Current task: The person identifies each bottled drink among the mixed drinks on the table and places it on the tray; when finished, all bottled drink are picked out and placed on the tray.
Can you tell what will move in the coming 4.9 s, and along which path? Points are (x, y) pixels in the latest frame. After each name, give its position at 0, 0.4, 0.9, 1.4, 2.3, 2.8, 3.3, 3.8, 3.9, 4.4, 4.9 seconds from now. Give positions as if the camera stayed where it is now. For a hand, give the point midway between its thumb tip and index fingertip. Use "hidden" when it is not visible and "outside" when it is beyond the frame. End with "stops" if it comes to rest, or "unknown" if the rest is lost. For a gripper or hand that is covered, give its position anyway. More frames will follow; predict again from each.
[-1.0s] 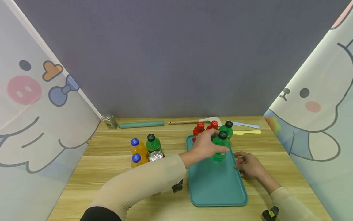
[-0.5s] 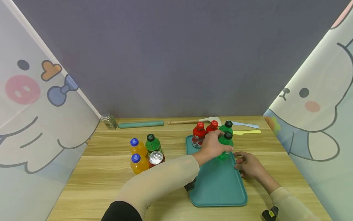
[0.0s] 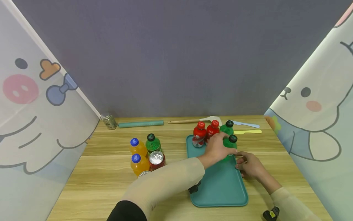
orange soda bottle with blue cap: (140, 165) (140, 165) (140, 165) (140, 165) (140, 165) (140, 165) (140, 165) (137, 165) (137, 165) (135, 167) (133, 167)
left hand: (236, 145) (237, 146) (232, 149) (220, 149) (154, 149) (138, 157) (137, 162) (137, 165) (137, 165) (134, 166) (132, 165)

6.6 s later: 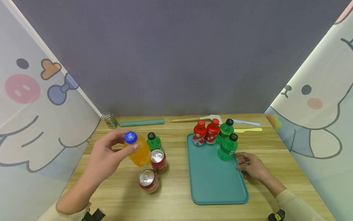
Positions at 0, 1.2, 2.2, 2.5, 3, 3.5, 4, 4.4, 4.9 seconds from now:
orange soda bottle with blue cap: (138, 149) (196, 142) (216, 150) stops
left hand: (133, 142) (202, 132) (224, 143) (224, 143) (223, 144) (214, 147) (193, 151) (169, 154) (139, 153)

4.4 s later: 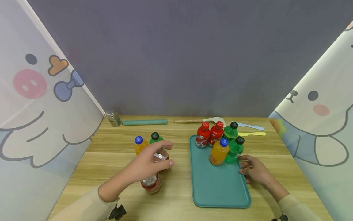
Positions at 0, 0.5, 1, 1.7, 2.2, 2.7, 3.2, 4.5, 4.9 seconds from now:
orange soda bottle with blue cap: (141, 145) (141, 145) (141, 145) (143, 149) (142, 150) (140, 152) (133, 151) (160, 138) (182, 141)
left hand: (173, 155) (143, 153) (132, 148) (138, 145) (138, 147) (135, 148) (129, 147) (157, 134) (184, 135)

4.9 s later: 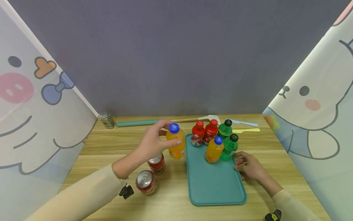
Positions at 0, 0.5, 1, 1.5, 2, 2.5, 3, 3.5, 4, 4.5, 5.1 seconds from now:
orange soda bottle with blue cap: (176, 141) (191, 146) (198, 150) stops
left hand: (178, 135) (196, 141) (203, 146) (203, 146) (202, 147) (194, 146) (177, 139) (158, 135) (152, 139) (151, 141) (151, 142)

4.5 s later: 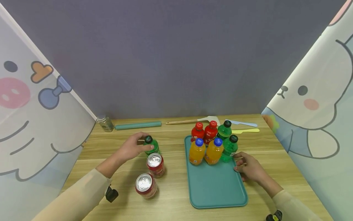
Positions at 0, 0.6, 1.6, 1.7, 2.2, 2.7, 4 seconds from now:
green soda bottle with black cap: (151, 146) (151, 146) (140, 141) (139, 140) (147, 139) (174, 155) (214, 177)
left hand: (150, 143) (151, 145) (137, 136) (136, 136) (144, 136) (176, 152) (223, 178)

